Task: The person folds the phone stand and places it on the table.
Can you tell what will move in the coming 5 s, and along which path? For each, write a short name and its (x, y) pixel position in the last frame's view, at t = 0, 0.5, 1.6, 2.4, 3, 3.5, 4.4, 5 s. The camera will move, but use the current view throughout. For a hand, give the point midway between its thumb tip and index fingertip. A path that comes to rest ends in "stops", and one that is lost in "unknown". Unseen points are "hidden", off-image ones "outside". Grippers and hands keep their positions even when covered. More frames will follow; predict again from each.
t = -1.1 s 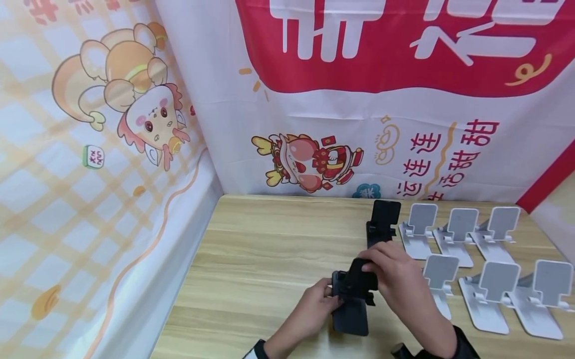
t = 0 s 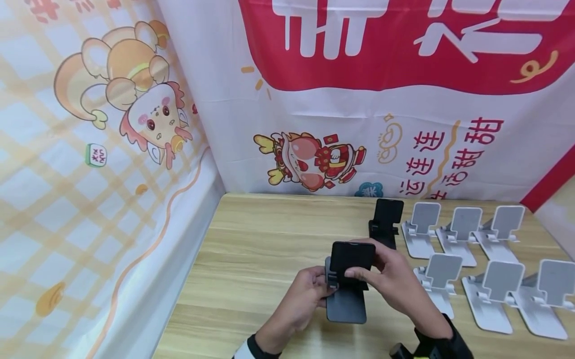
black folding phone stand: (348, 281) (351, 285) (336, 279) (323, 264) (327, 269) (330, 269) (330, 265) (327, 261)
left hand: (333, 278) (340, 280) (326, 267) (310, 253) (312, 257) (314, 252) (317, 257) (326, 270)
right hand: (341, 256) (345, 254) (340, 263) (323, 281) (333, 264) (335, 265) (337, 267) (328, 271)

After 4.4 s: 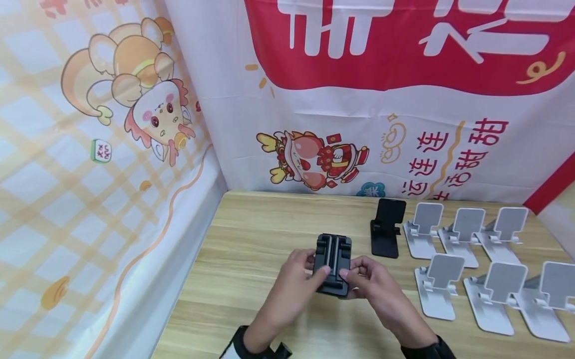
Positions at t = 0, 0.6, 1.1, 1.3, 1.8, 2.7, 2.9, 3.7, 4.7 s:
black folding phone stand: (332, 264) (330, 260) (316, 252) (287, 237) (249, 216) (243, 214) stops
white folding phone stand: (440, 285) (440, 285) (440, 285) (440, 285) (440, 285) (436, 285) (436, 285) (369, 283) (360, 277)
left hand: (319, 255) (328, 269) (309, 259) (280, 245) (247, 228) (243, 218) (258, 212) (352, 279) (344, 280)
right hand: (339, 266) (330, 270) (341, 266) (366, 261) (415, 258) (435, 262) (437, 264) (374, 255) (351, 257)

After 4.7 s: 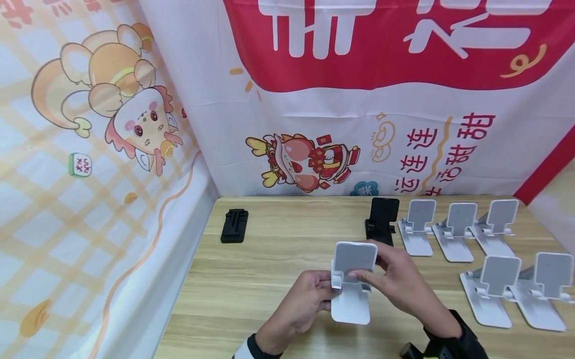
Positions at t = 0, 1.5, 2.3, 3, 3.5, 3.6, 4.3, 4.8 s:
white folding phone stand: (352, 282) (339, 284) (323, 263) (333, 274) (334, 274) (335, 275) (333, 273) (331, 265)
left hand: (339, 284) (327, 276) (310, 259) (319, 266) (320, 263) (321, 266) (324, 264) (324, 270)
right hand: (345, 260) (342, 270) (323, 282) (337, 262) (338, 263) (338, 264) (339, 268) (334, 267)

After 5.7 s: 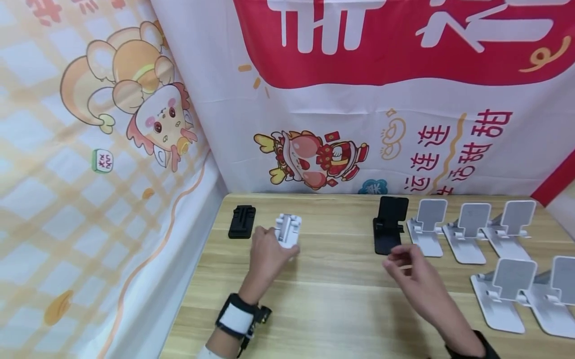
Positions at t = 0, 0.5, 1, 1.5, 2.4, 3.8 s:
white folding phone stand: (287, 231) (274, 216) (273, 218) (273, 218) (271, 223) (271, 223)
white folding phone stand: (504, 293) (504, 293) (499, 294) (500, 297) (418, 279) (367, 278)
left hand: (285, 244) (274, 227) (272, 229) (272, 221) (353, 259) (355, 276)
right hand: (382, 252) (471, 267) (505, 274) (502, 270) (433, 248) (363, 254)

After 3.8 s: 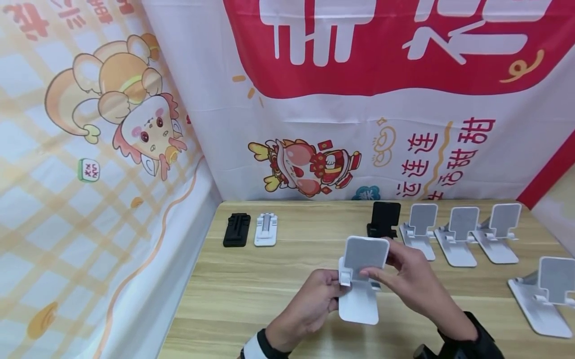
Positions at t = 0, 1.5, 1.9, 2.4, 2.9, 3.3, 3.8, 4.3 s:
white folding phone stand: (361, 280) (339, 260) (337, 259) (342, 270) (342, 272) (341, 271) (340, 271) (340, 260)
left hand: (350, 281) (327, 258) (324, 257) (329, 265) (327, 267) (327, 261) (326, 260) (336, 263)
right hand: (358, 258) (336, 284) (337, 279) (347, 257) (346, 258) (346, 258) stops

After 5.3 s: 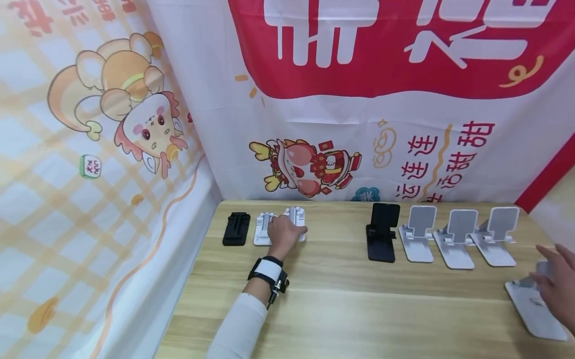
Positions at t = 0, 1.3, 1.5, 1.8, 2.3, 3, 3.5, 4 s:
white folding phone stand: (536, 302) (524, 294) (521, 293) (443, 275) (375, 284) (364, 274) stops
left hand: (297, 231) (293, 228) (302, 235) (340, 261) (355, 295) (351, 288) stops

